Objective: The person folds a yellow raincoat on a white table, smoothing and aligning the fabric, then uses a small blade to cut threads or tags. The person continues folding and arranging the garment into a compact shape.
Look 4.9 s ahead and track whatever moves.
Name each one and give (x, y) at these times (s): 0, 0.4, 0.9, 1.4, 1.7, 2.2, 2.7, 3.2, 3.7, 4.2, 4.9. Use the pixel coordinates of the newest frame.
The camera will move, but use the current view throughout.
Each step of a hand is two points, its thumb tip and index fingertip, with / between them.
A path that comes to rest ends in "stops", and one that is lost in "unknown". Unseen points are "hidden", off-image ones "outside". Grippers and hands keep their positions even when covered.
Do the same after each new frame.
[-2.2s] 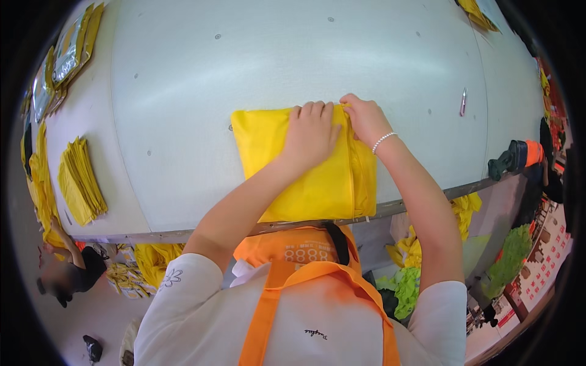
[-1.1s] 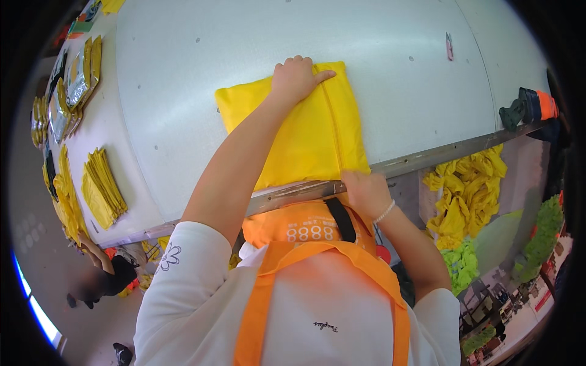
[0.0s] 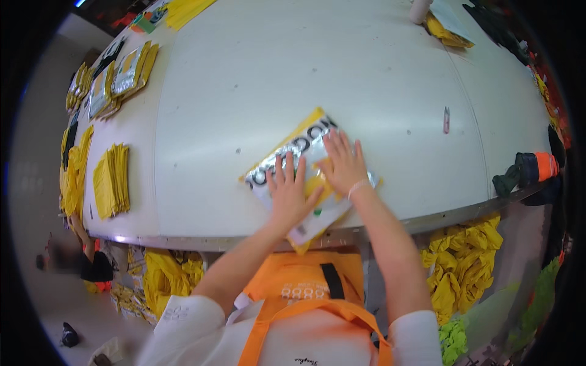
yellow raincoat package with printed label: (309, 178) (322, 172) (292, 165) (117, 105) (103, 75) (117, 81) stops
crumpled yellow garment: hidden hidden hidden hidden hidden hidden hidden (467, 256) (474, 241) (497, 258) (495, 290)
left hand: (319, 186)/(303, 157) (274, 169)/(268, 170) (258, 193)/(249, 200) (152, 193)/(141, 183) (156, 204)/(148, 193) (154, 205)/(146, 194) (149, 186)/(139, 173) (420, 222)/(441, 200) (442, 222)/(456, 202) (443, 226)/(455, 203) (447, 224)/(461, 203)
right hand: (320, 162)/(328, 137) (337, 203)/(345, 195) (325, 180)/(336, 169) (135, 71)/(146, 61) (111, 63)/(129, 41) (131, 61)/(142, 48) (341, 223)/(341, 216) (448, 263)/(448, 264) (474, 250)/(476, 244) (505, 272)/(508, 269) (504, 311)/(504, 310)

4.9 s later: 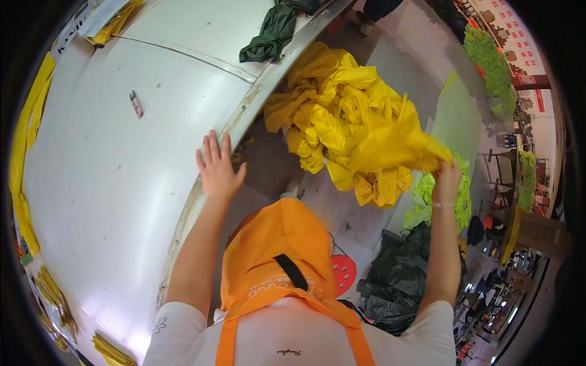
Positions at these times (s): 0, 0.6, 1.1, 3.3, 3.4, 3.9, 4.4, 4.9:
crumpled yellow garment: (398, 145) (313, 120) (313, 120) hidden hidden hidden hidden hidden
yellow hooded raincoat: hidden (383, 120) (432, 116) (95, 306) (91, 306) (145, 238) (112, 251) (85, 247)
left hand: (241, 164)/(226, 134) (222, 176)/(210, 152) (310, 174)/(296, 150) outside/(106, 365) outside (97, 290)/(94, 294) (74, 246)/(75, 253) (66, 245)/(56, 246)
right hand: (440, 155)/(440, 154) (379, 120)/(392, 122) (460, 125)/(456, 120) (76, 135)/(73, 134) (81, 146)/(78, 146) (123, 126)/(126, 115) (91, 161)/(97, 156) (67, 175)/(65, 163)

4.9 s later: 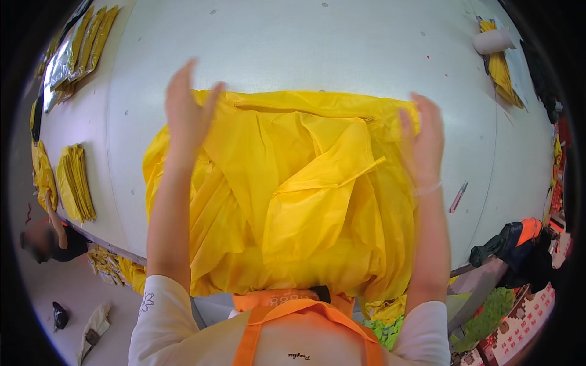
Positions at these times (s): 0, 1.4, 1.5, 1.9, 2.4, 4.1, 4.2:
yellow hooded raincoat: (293, 192) (272, 244) (277, 250) (269, 265) (280, 240) (270, 223) (270, 227)
left hand: (220, 86)/(201, 58) (273, 253)/(285, 242) (267, 245)/(276, 231) (252, 260)/(257, 259) (215, 233)/(205, 220) (234, 200)/(216, 181) (224, 196)/(202, 180)
right hand: (400, 110)/(414, 98) (293, 242)/(307, 239) (305, 241)/(315, 240) (332, 260)/(352, 245) (336, 216)/(334, 205) (311, 250)/(320, 226) (333, 242)/(351, 220)

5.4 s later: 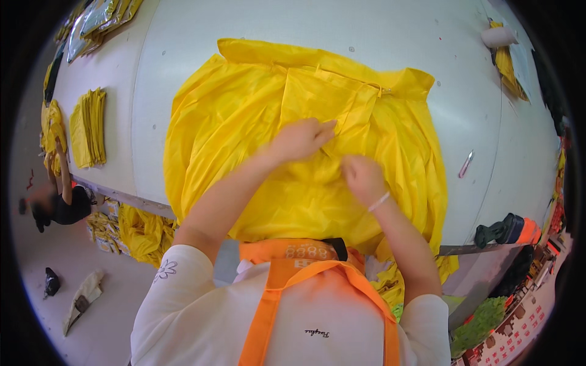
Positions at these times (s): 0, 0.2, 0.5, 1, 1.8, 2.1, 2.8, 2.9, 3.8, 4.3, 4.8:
yellow hooded raincoat: (307, 151) (311, 153) (309, 151) (306, 151) (311, 148) (314, 148) (310, 143) (312, 142) (334, 148) stops
left hand: (327, 137)/(330, 121) (327, 125)/(326, 109) (315, 156)/(324, 145) (316, 138)/(322, 131) (327, 91)/(325, 84) (328, 63)/(328, 58) (338, 75)/(350, 61) (347, 86)/(357, 63) (378, 104)/(381, 78) (378, 82)/(382, 69) (378, 82)/(382, 73)
right hand: (340, 167)/(342, 164) (342, 134)/(349, 145) (341, 140)/(351, 132) (336, 124)/(342, 123) (342, 108)/(341, 99) (345, 85)/(349, 85) (348, 67)/(348, 70) (354, 68)/(356, 67) (387, 84)/(391, 80) (398, 81)/(402, 80) (397, 82)/(401, 81)

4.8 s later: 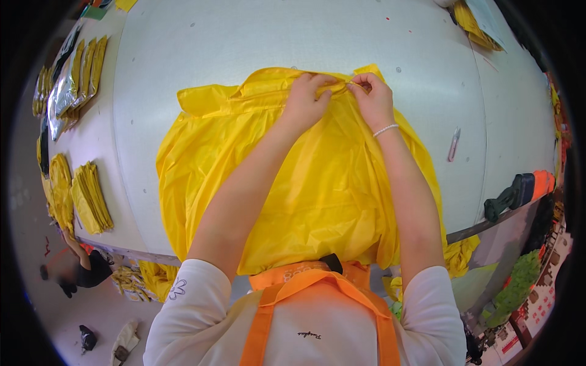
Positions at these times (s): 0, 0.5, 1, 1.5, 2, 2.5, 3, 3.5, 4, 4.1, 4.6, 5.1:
yellow hooded raincoat: (302, 174) (305, 174) (300, 174) (299, 174) (291, 177) (273, 196) (261, 210) (255, 207) (247, 215) (246, 217) (238, 216) (223, 237)
pink thread snips: (453, 145) (453, 145) (453, 145) (453, 145) (451, 144) (448, 115) (257, 118) (292, 107) (257, 131) (259, 133) (279, 112) (201, 189)
left hand: (329, 93)/(332, 82) (337, 91)/(334, 88) (338, 85)/(334, 85) (244, 99)/(235, 96) (230, 99)/(218, 101) (196, 107)/(215, 98) (199, 115)/(225, 103) (197, 112)/(224, 102) (196, 115)/(226, 107) (196, 116)/(227, 108) (197, 137)/(198, 136) (165, 152)/(181, 139)
right hand: (350, 85)/(354, 83) (351, 88)/(354, 85) (349, 87)/(352, 83) (378, 89)/(382, 85) (442, 145)/(451, 144) (443, 112)/(440, 113) (254, 112)/(258, 106) (293, 109)/(305, 96) (270, 128)/(279, 117) (271, 129)/(279, 117) (267, 104)/(276, 99) (201, 155)/(194, 145)

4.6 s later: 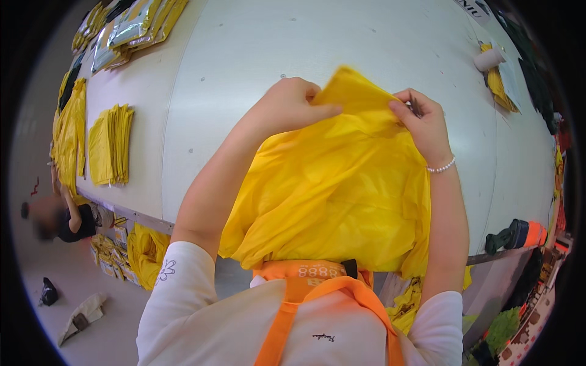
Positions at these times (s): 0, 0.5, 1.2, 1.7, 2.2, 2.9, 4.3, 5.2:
yellow hooded raincoat: (334, 183) (331, 192) (322, 190) (324, 190) (323, 191) (324, 193) stops
pink thread snips: (413, 108) (364, 134) (326, 107) (318, 105) (320, 100) (305, 105) (316, 107) (316, 119)
left hand: (332, 102)/(317, 105) (311, 98)/(321, 96) (294, 96)/(304, 97) (296, 98)/(306, 98) (295, 96)/(307, 99) (300, 98)/(311, 100) (297, 93)/(307, 97) (301, 101)/(310, 110)
right hand: (393, 102)/(394, 102) (351, 113)/(353, 102) (333, 109)/(336, 100) (319, 100)/(325, 92) (330, 104)/(335, 97) (318, 105)/(327, 98) (325, 110)/(334, 97) (327, 102)/(327, 100)

